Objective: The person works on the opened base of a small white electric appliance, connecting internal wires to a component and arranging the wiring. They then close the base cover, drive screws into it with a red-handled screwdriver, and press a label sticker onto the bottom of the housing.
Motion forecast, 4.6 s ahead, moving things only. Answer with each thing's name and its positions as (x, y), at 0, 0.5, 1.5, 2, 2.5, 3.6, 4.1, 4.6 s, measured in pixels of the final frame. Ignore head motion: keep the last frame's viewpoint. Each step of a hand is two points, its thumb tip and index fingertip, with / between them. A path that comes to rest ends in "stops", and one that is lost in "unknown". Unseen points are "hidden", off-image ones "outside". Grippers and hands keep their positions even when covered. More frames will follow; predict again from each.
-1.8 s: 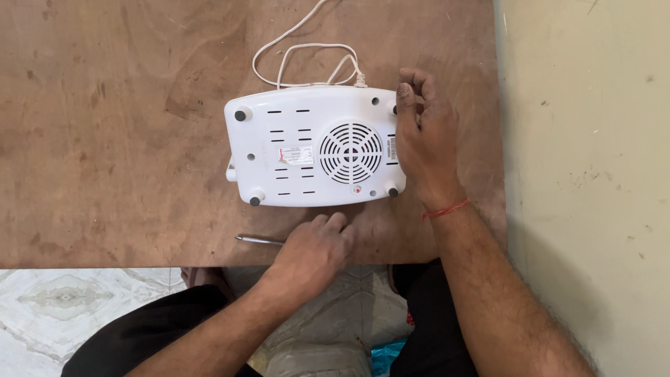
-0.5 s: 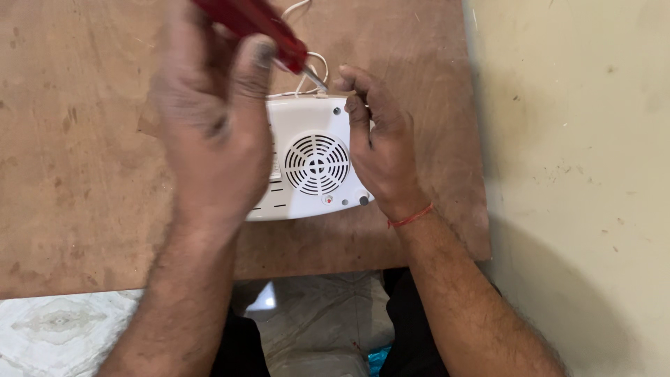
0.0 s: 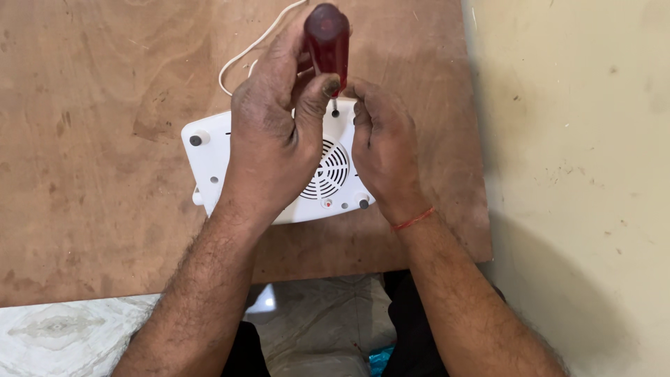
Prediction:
red-handled screwdriver: (330, 61) (332, 66) (342, 100) (347, 117) (361, 143) (361, 138) (356, 135) (359, 144)
left hand: (334, 81)/(311, 17) (338, 92)/(322, 35) (336, 118)/(345, 69) (339, 132)/(353, 91) (356, 163)/(372, 112) (357, 153)/(377, 100) (378, 162)/(342, 116) (335, 131)/(343, 116)
right hand: (358, 103)/(346, 83) (361, 107)/(349, 86) (355, 108)/(345, 96) (345, 130)/(344, 105) (339, 134)/(338, 118) (337, 128)/(342, 112) (336, 124)/(338, 109) (345, 131)/(337, 116)

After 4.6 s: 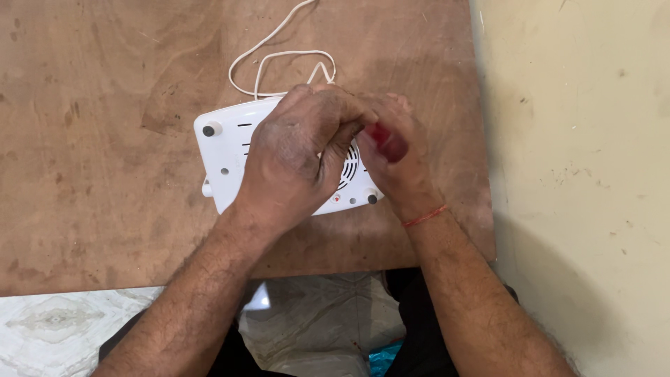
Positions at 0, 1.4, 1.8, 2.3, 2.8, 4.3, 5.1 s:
red-handled screwdriver: (382, 138) hidden (365, 121) (379, 131) (372, 136) (364, 134) (369, 138)
left hand: (358, 125)/(369, 109) (405, 168)/(405, 140) (383, 156)/(402, 135) (389, 158)/(401, 147) (399, 164)/(407, 148) (396, 164)/(395, 145) (392, 162)/(409, 146)
right hand: (361, 127)/(355, 112) (351, 124)/(355, 113) (346, 127)/(351, 112) (357, 125)/(359, 118) (355, 122)/(358, 112) (349, 124)/(356, 116) (356, 126)/(361, 116)

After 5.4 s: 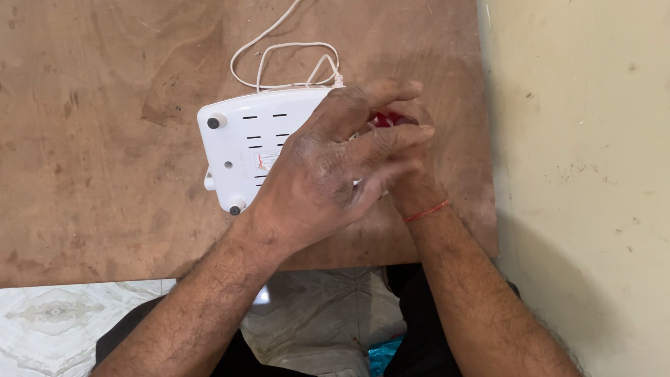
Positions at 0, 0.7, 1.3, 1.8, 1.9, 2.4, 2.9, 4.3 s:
red-handled screwdriver: (383, 120) (375, 115) (369, 112) (376, 112) (377, 111) (426, 107) (402, 108) (348, 115)
left hand: (407, 172)/(420, 134) (378, 135)/(394, 113) (328, 103)/(338, 65) (339, 161)/(310, 89) (339, 162)/(310, 90) (336, 156)/(308, 87) (344, 163)/(319, 90) (337, 168)/(311, 84)
right hand: (362, 117)/(365, 107) (357, 126)/(359, 75) (353, 126)/(360, 84) (345, 121)/(384, 75) (347, 119)/(383, 87) (402, 109)/(438, 91) (370, 110)/(403, 89) (376, 118)/(384, 98)

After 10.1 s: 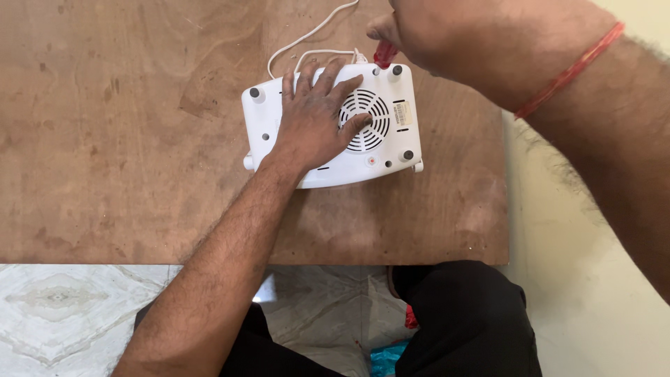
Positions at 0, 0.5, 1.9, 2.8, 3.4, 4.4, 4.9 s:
red-handled screwdriver: (385, 52) (388, 69) (427, 117) (459, 125) (323, 198) (208, 178) (212, 181)
white electric appliance with cord: (332, 126) (334, 135) (341, 155) (344, 160) (340, 197) (339, 154) (337, 151)
left hand: (371, 119)/(357, 80) (374, 131)/(363, 88) (386, 154)/(379, 113) (386, 158)/(381, 113) (306, 214)/(303, 173) (240, 179)/(228, 155) (245, 182)/(234, 157)
right hand: (382, 33)/(426, 11) (403, 57)/(395, 47) (436, 133)/(457, 120) (470, 110)/(499, 115) (305, 212)/(317, 183) (321, 138)/(315, 102) (319, 137)/(312, 102)

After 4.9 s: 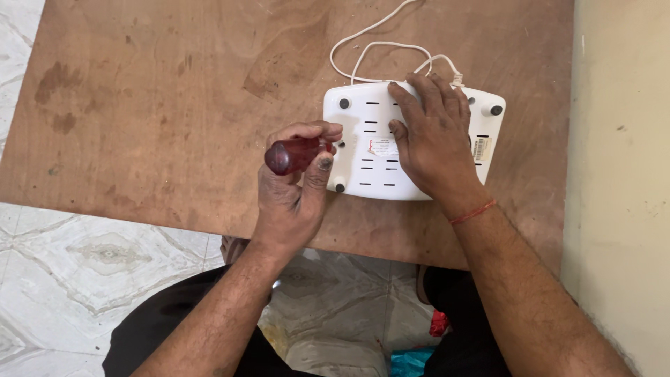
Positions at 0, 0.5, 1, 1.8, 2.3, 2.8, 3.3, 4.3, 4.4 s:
red-handled screwdriver: (299, 154) (317, 158) (347, 175) (332, 150) (337, 160) (329, 154) (327, 151) (323, 145) (326, 145)
left hand: (331, 158)/(322, 132) (346, 160)/(337, 138) (352, 175)/(362, 148) (347, 156)/(343, 133) (337, 170)/(349, 142) (358, 161)/(334, 130) (346, 164)/(343, 150) stops

